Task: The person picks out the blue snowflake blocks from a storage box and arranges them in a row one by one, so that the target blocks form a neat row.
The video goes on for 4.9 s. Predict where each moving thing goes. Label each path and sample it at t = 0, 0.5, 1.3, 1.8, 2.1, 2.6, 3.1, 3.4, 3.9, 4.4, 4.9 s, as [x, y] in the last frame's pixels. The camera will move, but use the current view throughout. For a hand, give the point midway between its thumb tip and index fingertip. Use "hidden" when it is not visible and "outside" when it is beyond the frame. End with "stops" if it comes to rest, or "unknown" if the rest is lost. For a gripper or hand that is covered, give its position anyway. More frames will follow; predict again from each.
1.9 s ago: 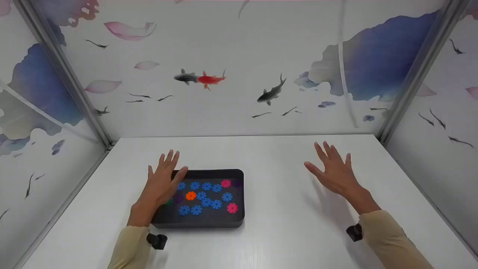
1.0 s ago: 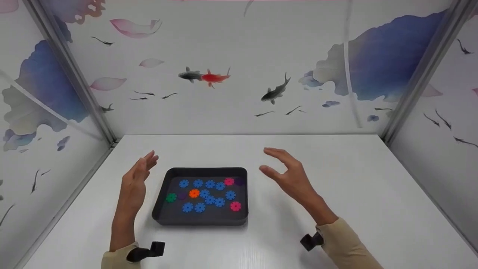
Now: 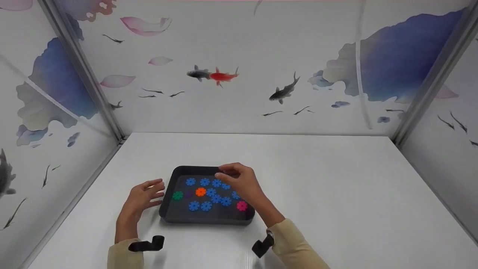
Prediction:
blue snowflake block: [194, 205] [194, 205] [194, 205] [194, 205] [193, 205] [193, 206] [195, 204] [198, 195] [224, 173] [256, 161] [270, 168]
left hand: [167, 183] [172, 188] [173, 193] stops
right hand: [222, 172] [202, 190] [197, 203] [197, 204] [198, 206] [198, 207] [200, 206] [203, 196] [228, 173] [258, 162] [273, 170]

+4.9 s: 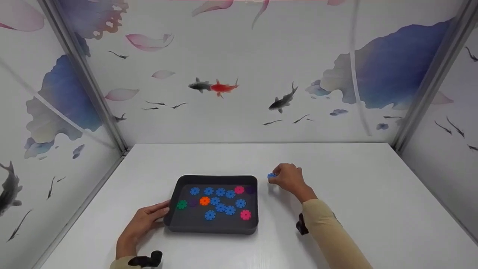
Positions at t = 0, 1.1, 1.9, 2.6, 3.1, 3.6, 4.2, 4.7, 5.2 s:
blue snowflake block: [210, 215] [210, 215] [210, 215] [210, 215] [209, 215] [209, 215] [212, 214] [225, 202] [226, 207]
right hand: [274, 178] [265, 173] [221, 192] [211, 213] [211, 214] [211, 216] [215, 214] [229, 197] [247, 184]

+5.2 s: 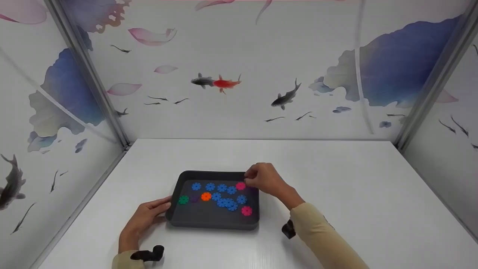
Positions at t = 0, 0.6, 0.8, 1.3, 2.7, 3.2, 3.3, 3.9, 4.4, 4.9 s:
blue snowflake block: [228, 203] [228, 203] [228, 203] [228, 202] [283, 176] [287, 178] stops
right hand: [248, 180] [233, 197] [231, 200] [230, 203] [283, 177] [288, 178] [288, 178] [270, 171] [246, 186] [240, 197]

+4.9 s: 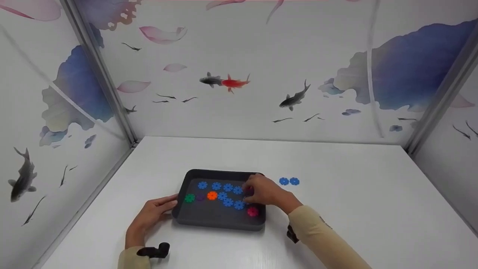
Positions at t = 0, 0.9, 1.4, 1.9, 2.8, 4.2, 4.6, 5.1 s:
blue snowflake block: [247, 200] [247, 199] [246, 200] [245, 199] [260, 179] [305, 181] stops
right hand: [247, 197] [249, 201] [249, 201] [249, 201] [263, 181] [307, 182] [306, 180] [279, 170]

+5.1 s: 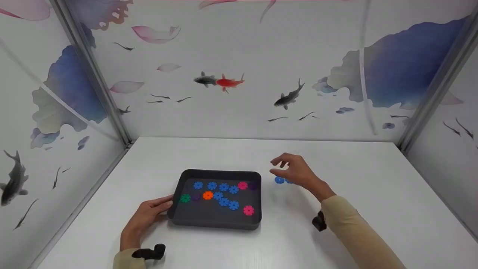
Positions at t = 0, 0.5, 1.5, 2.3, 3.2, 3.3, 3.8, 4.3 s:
blue snowflake block: [234, 205] [234, 205] [234, 205] [233, 205] [233, 202] [235, 199] [251, 186] [276, 174]
right hand: [274, 169] [249, 179] [235, 205] [235, 206] [237, 203] [239, 201] [254, 188] [278, 177]

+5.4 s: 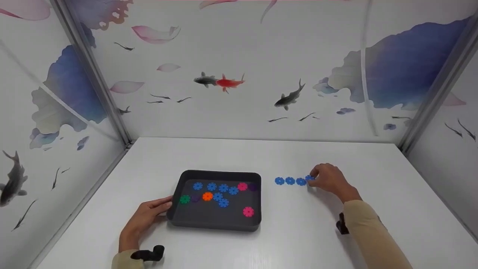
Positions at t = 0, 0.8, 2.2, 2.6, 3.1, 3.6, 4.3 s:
right hand: [312, 180] [309, 177] [236, 182] [227, 192] [226, 201] stops

